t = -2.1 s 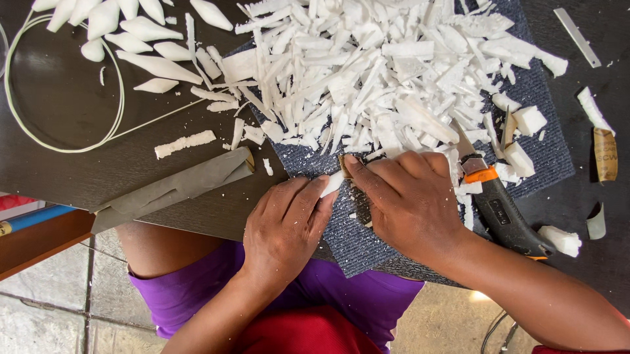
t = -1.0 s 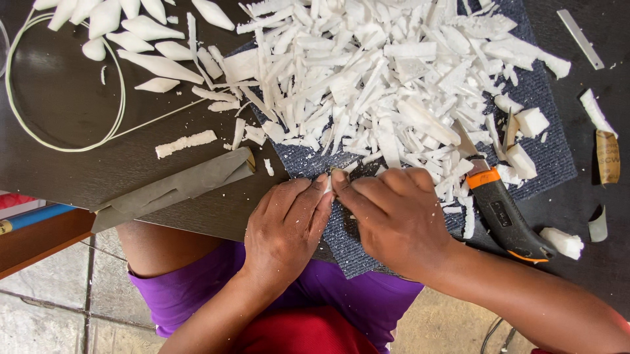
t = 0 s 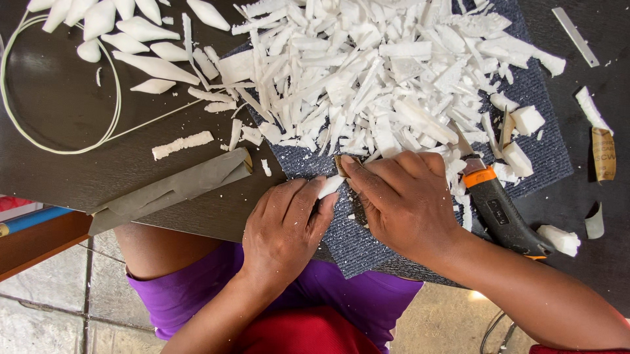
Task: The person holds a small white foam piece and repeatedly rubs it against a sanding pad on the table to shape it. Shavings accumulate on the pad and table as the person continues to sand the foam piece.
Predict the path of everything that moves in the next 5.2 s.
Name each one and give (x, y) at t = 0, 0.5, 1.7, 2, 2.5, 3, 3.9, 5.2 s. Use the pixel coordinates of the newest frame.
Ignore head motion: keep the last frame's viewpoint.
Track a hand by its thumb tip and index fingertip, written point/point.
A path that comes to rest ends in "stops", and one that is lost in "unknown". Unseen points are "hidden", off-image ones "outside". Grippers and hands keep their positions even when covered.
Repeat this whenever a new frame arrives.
small folded piece of sandpaper: (341, 165) (330, 179) (331, 175) (346, 161) (341, 168) (341, 169) (337, 169) (342, 161)
right hand: (363, 177)/(341, 161) (364, 185)/(340, 172) (360, 185)/(333, 174) (384, 172)/(348, 161) (369, 182)/(342, 164) (372, 186)/(341, 169) (367, 188)/(338, 172) (378, 193)/(340, 168)

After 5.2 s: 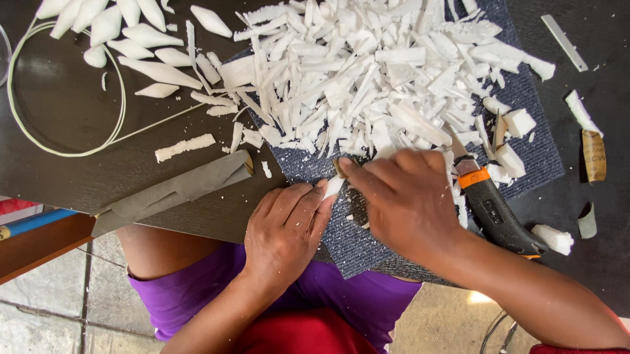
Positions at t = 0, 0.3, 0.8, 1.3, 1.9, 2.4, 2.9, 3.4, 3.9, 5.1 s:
small folded piece of sandpaper: (340, 167) (335, 182) (345, 167) (333, 182) (333, 181) (340, 171) (339, 178) (331, 188) (335, 181) (352, 165)
right hand: (374, 198)/(338, 173) (374, 194)/(341, 175) (364, 179)/(346, 162) (354, 197)/(334, 182) (368, 191)/(337, 175) (373, 195)/(337, 177) (370, 195)/(336, 180) (371, 198)/(339, 178) (367, 189)/(341, 174) (370, 181)/(356, 164)

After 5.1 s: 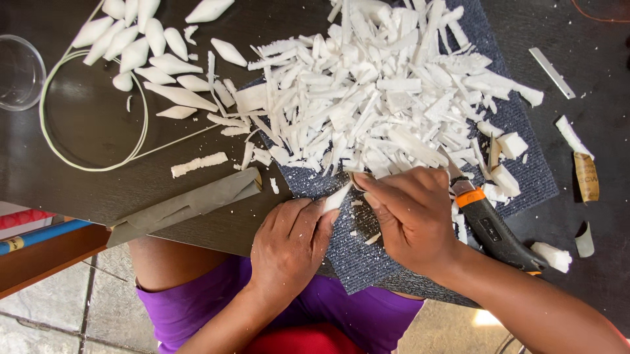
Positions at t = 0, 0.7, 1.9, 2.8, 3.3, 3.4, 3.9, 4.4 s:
small white spindle-shaped foam piece: (335, 200) (335, 197) (328, 203) (331, 203) (327, 206) (333, 199) (326, 209) (332, 200)
small folded piece of sandpaper: (354, 180) (363, 178) (343, 190) (339, 189) (335, 194) (340, 180) (333, 201) (340, 179)
right hand: (371, 196)/(357, 180) (380, 193)/(368, 175) (356, 209)/(341, 194) (366, 208)/(336, 193) (368, 205)/(337, 188) (366, 205)/(338, 182) (365, 216)/(335, 193) (370, 213)/(336, 189)

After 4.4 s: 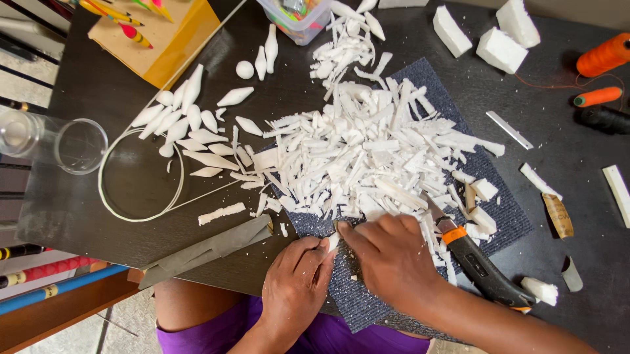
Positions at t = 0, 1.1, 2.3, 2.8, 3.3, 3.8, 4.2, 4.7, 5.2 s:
right hand: (367, 256)/(335, 233) (366, 243)/(347, 223) (373, 234)/(350, 214) (368, 253)/(339, 229) (377, 259)/(339, 233) (378, 237)/(349, 217) (360, 248)/(338, 231) (360, 243)/(334, 232) (365, 235)/(339, 229)

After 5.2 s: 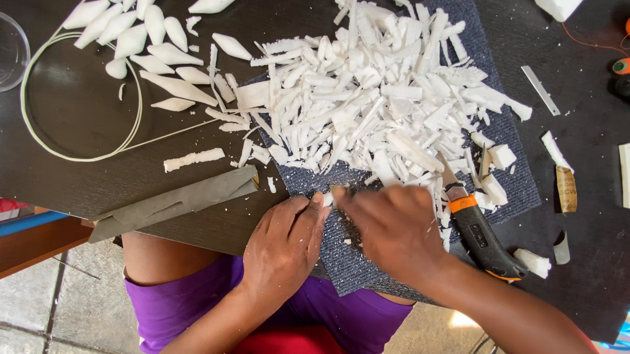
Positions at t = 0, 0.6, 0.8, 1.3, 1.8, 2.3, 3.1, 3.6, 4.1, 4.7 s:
small folded piece of sandpaper: (336, 191) (331, 199) (329, 201) (335, 183) (336, 189) (350, 177) (357, 174) (335, 193) (352, 177) (337, 190)
right hand: (368, 193)/(340, 185) (363, 205)/(339, 191) (365, 209)/(337, 192) (369, 204)/(335, 188) (371, 199)/(340, 184) (370, 194)/(348, 181) (370, 190)/(358, 171) (361, 202)/(337, 189) (375, 193)/(353, 175) (368, 196)/(347, 178)

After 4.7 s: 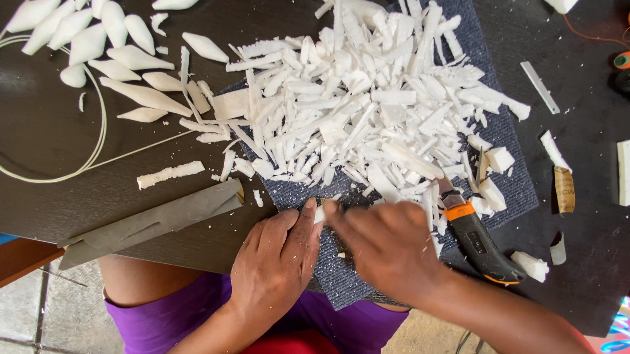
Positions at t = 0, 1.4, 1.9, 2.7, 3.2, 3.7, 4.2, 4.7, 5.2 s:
small white spindle-shaped foam piece: (318, 214) (321, 212) (324, 208) (321, 211) (322, 217) (322, 216) (310, 229) (332, 217) (341, 209)
small folded piece of sandpaper: (327, 206) (333, 199) (339, 188) (334, 200) (335, 196) (336, 197) (361, 193) (394, 198) (398, 199)
left hand: (319, 225)/(311, 202) (322, 224)/(311, 204) (323, 222)/(312, 202) (320, 223)/(311, 206) (321, 233)/(314, 214) (319, 229)/(312, 209) (303, 232)/(305, 215) (318, 216)/(337, 172) (340, 238)/(339, 175)
right hand: (360, 210)/(337, 195) (346, 213)/(336, 195) (355, 209)/(345, 189) (361, 213)/(332, 198) (368, 224)/(335, 208) (367, 217)/(337, 202) (375, 212)/(362, 193) (386, 229)/(396, 203) (393, 227)/(405, 203)

